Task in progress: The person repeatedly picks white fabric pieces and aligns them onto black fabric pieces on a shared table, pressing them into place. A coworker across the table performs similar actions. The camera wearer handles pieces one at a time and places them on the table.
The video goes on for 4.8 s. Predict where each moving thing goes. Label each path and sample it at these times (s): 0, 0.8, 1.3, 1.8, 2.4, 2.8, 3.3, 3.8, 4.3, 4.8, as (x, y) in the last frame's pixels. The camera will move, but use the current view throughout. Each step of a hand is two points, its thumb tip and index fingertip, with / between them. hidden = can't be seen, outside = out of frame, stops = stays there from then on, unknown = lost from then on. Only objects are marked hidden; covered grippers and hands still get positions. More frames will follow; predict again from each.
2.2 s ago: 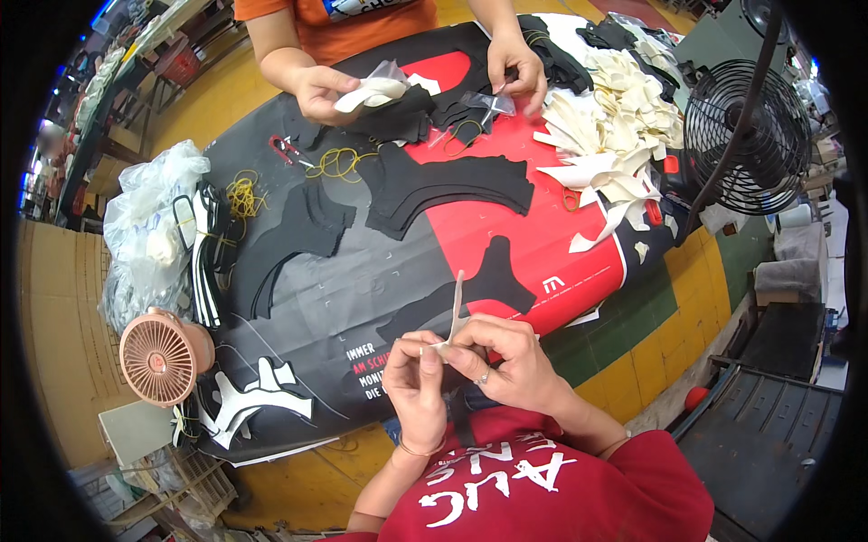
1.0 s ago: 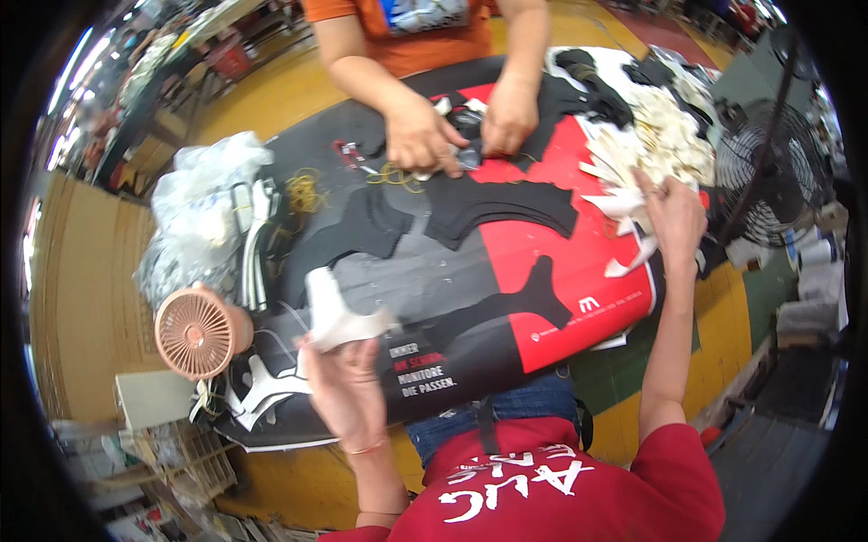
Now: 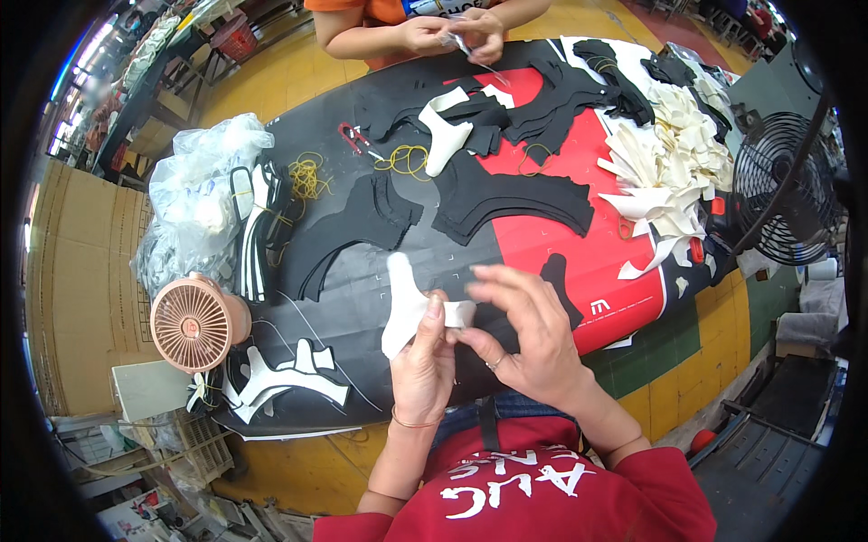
white Y-shaped fabric piece: (411, 312) (447, 306) (420, 317) (444, 322) (451, 315) (422, 313) (433, 316) (435, 316) (444, 321) (450, 314)
cream backing paper: hidden hidden hidden hidden hidden hidden hidden hidden (490, 311) (517, 283)
left hand: (432, 306)/(431, 294) (472, 333)/(448, 320) (456, 328)/(429, 309) (477, 335)/(449, 319) (479, 327)/(453, 313) (458, 325)/(430, 307) (472, 325)/(448, 308) (476, 325)/(451, 308) (479, 335)/(465, 307) (484, 323)/(487, 308)
right hand: (468, 326)/(474, 293) (490, 326)/(493, 310) (495, 314)/(499, 305) (492, 319)/(496, 302) (493, 318)/(498, 306) (497, 317)/(499, 300) (487, 310)/(491, 291) (489, 306)/(493, 294) (494, 311)/(499, 309) (515, 311)/(516, 296)

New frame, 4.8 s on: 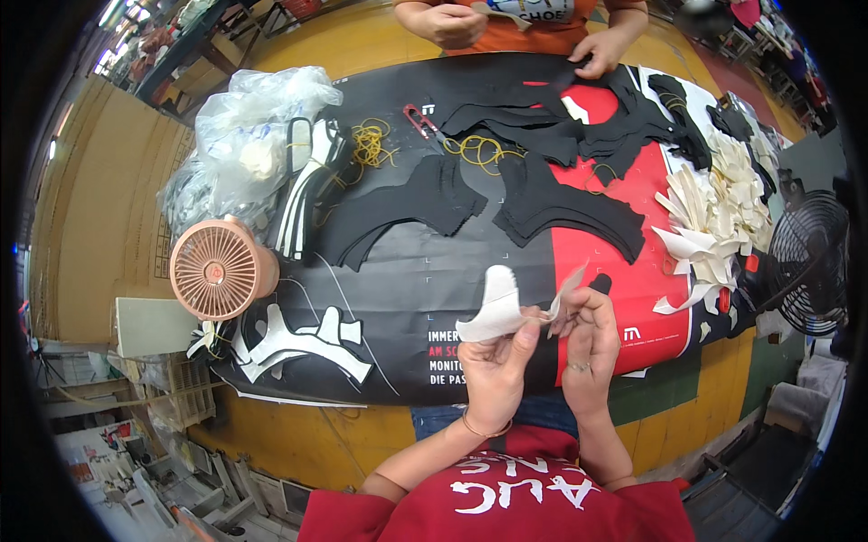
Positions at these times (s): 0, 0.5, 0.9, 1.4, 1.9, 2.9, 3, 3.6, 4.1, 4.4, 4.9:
white Y-shaped fabric piece: (499, 312) (524, 316) (438, 308) (511, 358) (604, 366) (522, 353) (526, 350) (534, 315) stops
cream backing paper: (566, 294) (596, 298) (689, 241) (703, 239) (655, 253) stops
left hand: (531, 327)/(535, 313) (538, 334)/(542, 313) (466, 318)/(463, 296) (514, 357)/(506, 325) (585, 376)/(607, 347) (508, 348)/(503, 346) (514, 346)/(508, 345) (518, 323)/(519, 312) (515, 329)/(521, 314) stops
right hand: (565, 322)/(565, 307) (607, 296)/(597, 301) (708, 258)/(704, 249) (742, 225)/(766, 211) (656, 340)/(661, 300) (549, 339)/(563, 295) (550, 345)/(566, 297) (544, 321)/(551, 313) (545, 323)/(550, 310) (542, 323)/(549, 308) (540, 321)/(547, 291)

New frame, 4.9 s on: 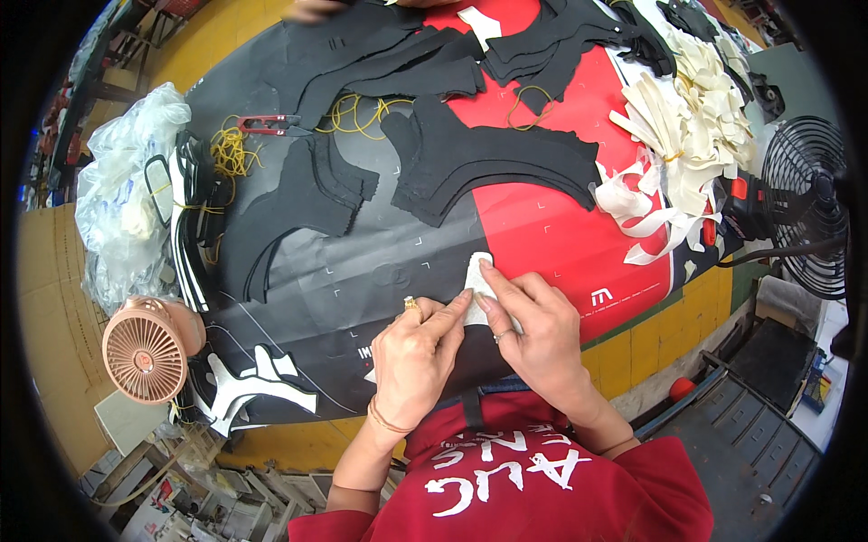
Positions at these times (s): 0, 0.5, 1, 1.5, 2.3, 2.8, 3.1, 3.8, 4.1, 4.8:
white Y-shaped fabric piece: (477, 289) (483, 296) (486, 298) (487, 299) (473, 305) (472, 305) (481, 302) (472, 307) (473, 306) (466, 309)
left hand: (459, 318)/(466, 291) (471, 318)/(466, 291) (474, 320)/(468, 292) (475, 318)/(468, 292) (419, 339)/(406, 321) (424, 337)/(407, 318) (422, 341)/(402, 317) (394, 363)/(376, 351) (393, 364)/(370, 356) (421, 384)/(394, 359)
right hand: (486, 301)/(486, 264) (504, 310)/(514, 256) (518, 311)/(533, 285) (503, 333)/(526, 290) (468, 363)/(467, 300) (467, 362)/(468, 298) (439, 387)/(437, 321) (440, 384)/(435, 319) (440, 382)/(435, 318) (442, 372)/(434, 312)

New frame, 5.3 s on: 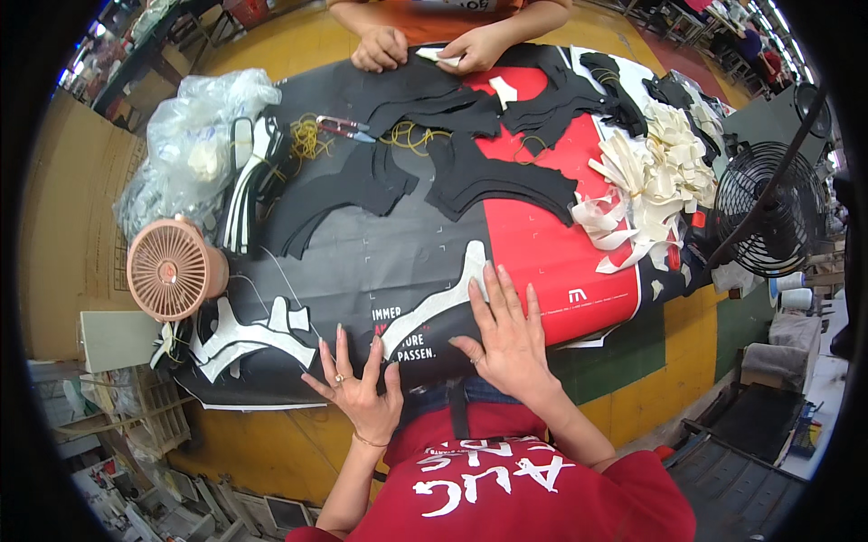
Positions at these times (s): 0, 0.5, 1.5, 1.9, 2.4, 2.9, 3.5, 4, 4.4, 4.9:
white Y-shaped fabric piece: (458, 293) (462, 290) (292, 303) stops
black Y-shaped fabric piece: (456, 306) (464, 276) (297, 313) stops
white Y-shaped fabric piece: (643, 245) (643, 245) (643, 245) (643, 245) (643, 245) (630, 280) (486, 289) (478, 320) (480, 319) (499, 321)
black Y-shaped fabric piece: (481, 173) (481, 173) (460, 174) (443, 224) (468, 267) (440, 280) stops
left hand: (393, 363)/(379, 341) (454, 312)/(436, 288) (412, 319)/(398, 292) (384, 318)/(376, 301) (474, 334)/(467, 277) (477, 337)/(475, 297) (495, 286)/(520, 286) (467, 306)/(495, 332) (452, 298)/(465, 299) (472, 331)/(478, 324)
right hand: (449, 343)/(470, 281) (475, 338)/(486, 284) (469, 190)/(488, 165) (458, 264)/(475, 220) (601, 271)/(608, 245) (624, 296)/(633, 281) (509, 380)/(521, 356) (505, 322)/(523, 279) (512, 318)/(528, 274) (512, 320)/(509, 291)

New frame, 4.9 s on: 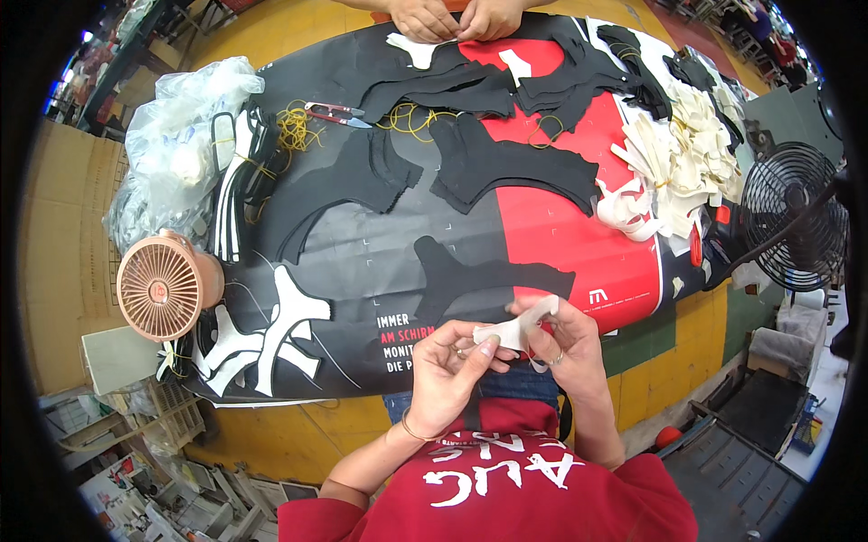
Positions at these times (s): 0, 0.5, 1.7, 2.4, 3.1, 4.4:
white Y-shaped fabric piece: (515, 329) (487, 302) (445, 284) stops
left hand: (486, 339)/(491, 330) (457, 350)/(454, 346) (421, 287)/(422, 266) (425, 290)/(424, 265) (428, 297)/(425, 265) (419, 295)/(433, 251)
right hand: (529, 327)/(525, 294) (492, 295)/(507, 273) (447, 282)/(438, 252) (446, 278)/(436, 250) (449, 269)/(455, 239) (448, 265)/(455, 233)

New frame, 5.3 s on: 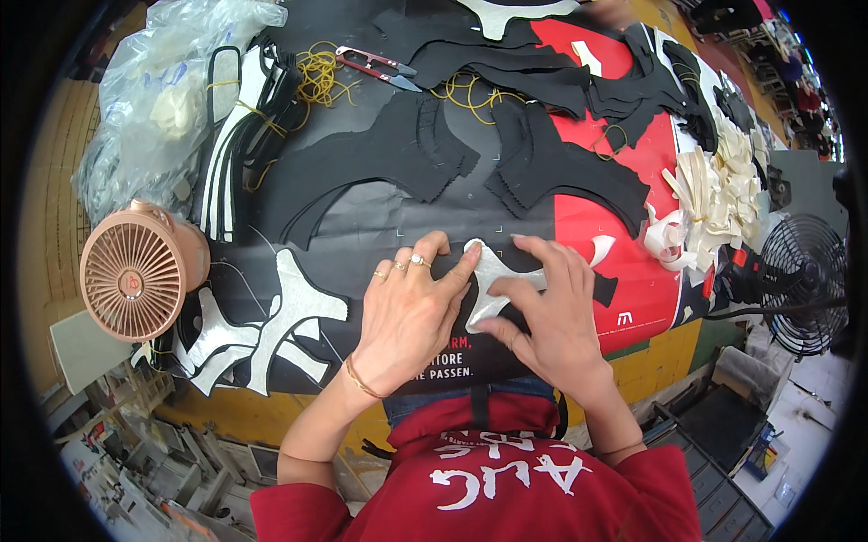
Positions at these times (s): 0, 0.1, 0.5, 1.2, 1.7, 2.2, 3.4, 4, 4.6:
white Y-shaped fabric piece: (492, 282) (494, 282) (501, 281) (501, 282) (501, 281) (502, 281) (499, 287) (504, 284) (519, 285)
left hand: (456, 292)/(475, 249) (454, 291)/(475, 249) (452, 307)/(476, 249) (448, 318)/(473, 248) (448, 318)/(471, 248) (447, 318)/(470, 248) (463, 329)/(476, 282) (446, 349)/(466, 324) (465, 343)/(479, 314)
right hand: (486, 323)/(500, 286) (488, 345)/(496, 308) (492, 331)/(489, 320) (492, 334)/(484, 321) (490, 338)/(487, 324) (486, 337)/(483, 322) (512, 320)/(521, 290) (492, 336)/(496, 327) (547, 286)/(542, 283)

